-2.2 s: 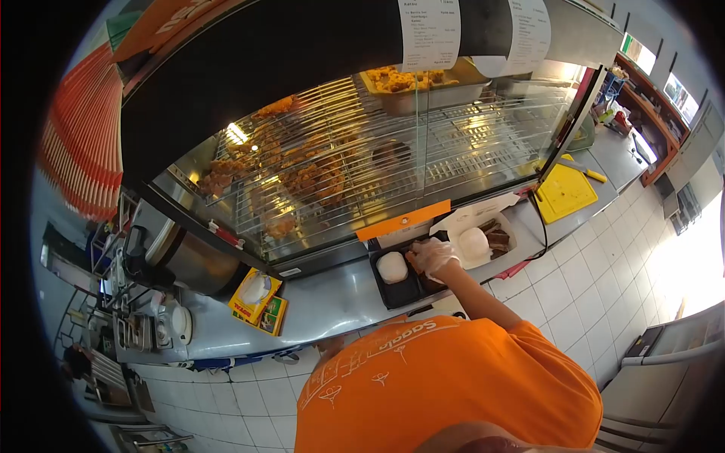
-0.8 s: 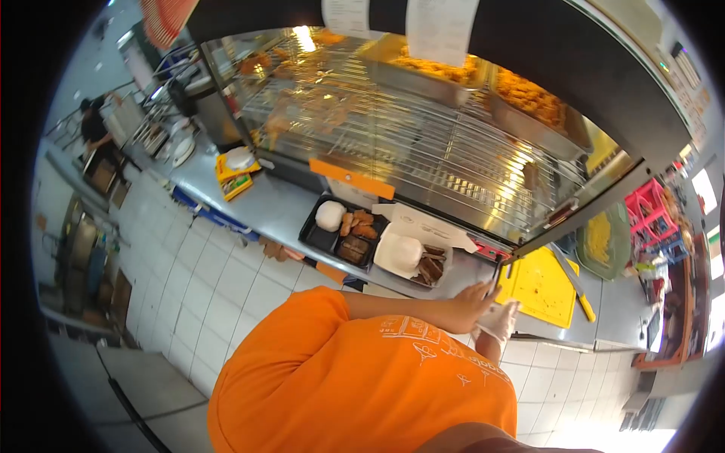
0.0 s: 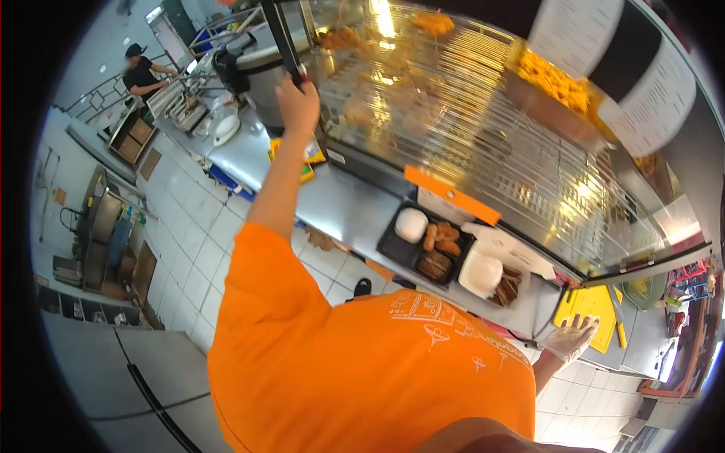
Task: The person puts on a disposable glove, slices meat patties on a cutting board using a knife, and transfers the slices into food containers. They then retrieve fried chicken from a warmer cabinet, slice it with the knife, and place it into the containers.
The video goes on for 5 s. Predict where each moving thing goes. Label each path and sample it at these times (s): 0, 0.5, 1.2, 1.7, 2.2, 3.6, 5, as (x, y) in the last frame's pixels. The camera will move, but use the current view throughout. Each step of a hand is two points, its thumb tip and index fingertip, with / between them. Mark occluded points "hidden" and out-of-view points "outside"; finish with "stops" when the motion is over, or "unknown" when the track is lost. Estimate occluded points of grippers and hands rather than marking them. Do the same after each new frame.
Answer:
breaded fried chicken cutlet: (433, 23) (433, 23) (378, 32) (326, 47) (525, 286) (602, 322) (602, 322)
large knife with yellow handle: (617, 315) (617, 315) (617, 315) (617, 315) (617, 315) (618, 308) (611, 335)
sliding glass cabinet door with red handle: (383, 102) (448, 99) (515, 117) (468, 110) (440, 104) (621, 200) (621, 200)
left hand: (307, 81)/(293, 75) (383, 105)/(378, 102) (460, 163)/(462, 156) (419, 130)/(426, 113) (348, 97)/(341, 102) (527, 264)/(522, 260) (602, 319)/(610, 296)
right hand: (597, 327)/(597, 319) (319, 123)/(311, 97) outside (340, 31)/(331, 35) (563, 289)/(552, 276) (623, 330)/(625, 314) (610, 354)/(608, 357)

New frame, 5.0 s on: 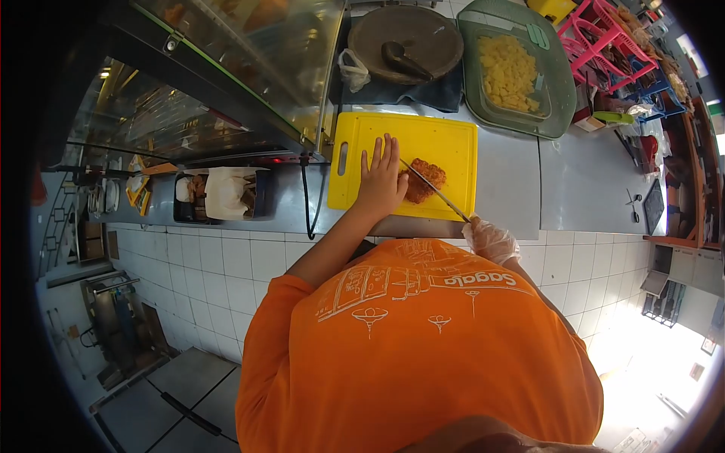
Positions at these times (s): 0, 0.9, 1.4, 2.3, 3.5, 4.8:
large knife with yellow handle: (442, 196) (443, 201) (445, 200) (445, 194) (448, 189) (420, 189)
left hand: (406, 177)/(394, 141) (436, 149)/(439, 122) (438, 143)/(438, 112) (450, 139)/(452, 113) (449, 134)/(454, 111) (423, 130)/(429, 110)
right hand: (467, 226)/(476, 229) (454, 228)/(464, 231) (459, 225)/(470, 231) (453, 225)/(463, 228) (458, 217)/(467, 223) (427, 218)/(434, 227)

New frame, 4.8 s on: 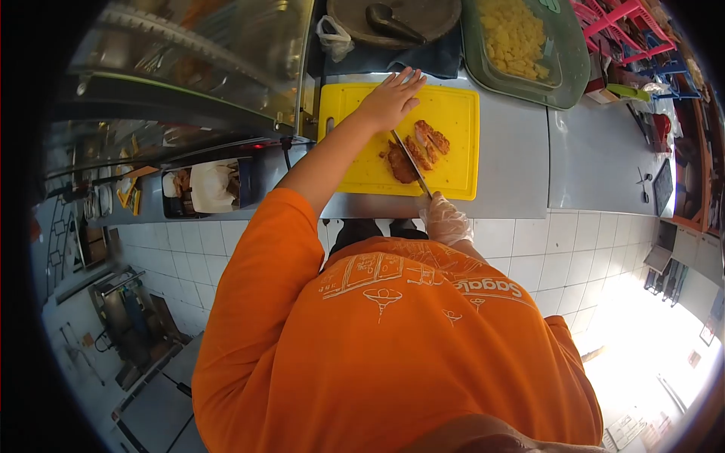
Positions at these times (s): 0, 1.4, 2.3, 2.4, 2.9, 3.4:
breaded fried chicken cutlet: (417, 152) (417, 152) (417, 152) (417, 152) (417, 152) (399, 149)
large knife with yellow handle: (416, 168) (403, 168) (469, 138) stops
left hand: (418, 100)/(424, 77) (412, 104)/(421, 81) (258, 238)/(274, 226) (273, 246)/(287, 233) (312, 288)/(315, 278) (343, 307)/(354, 308)
right hand: (425, 199)/(433, 207) (403, 202)/(417, 210) (433, 157)/(438, 134) (437, 151)/(441, 133) (445, 148)/(446, 137) (385, 166)/(397, 138)

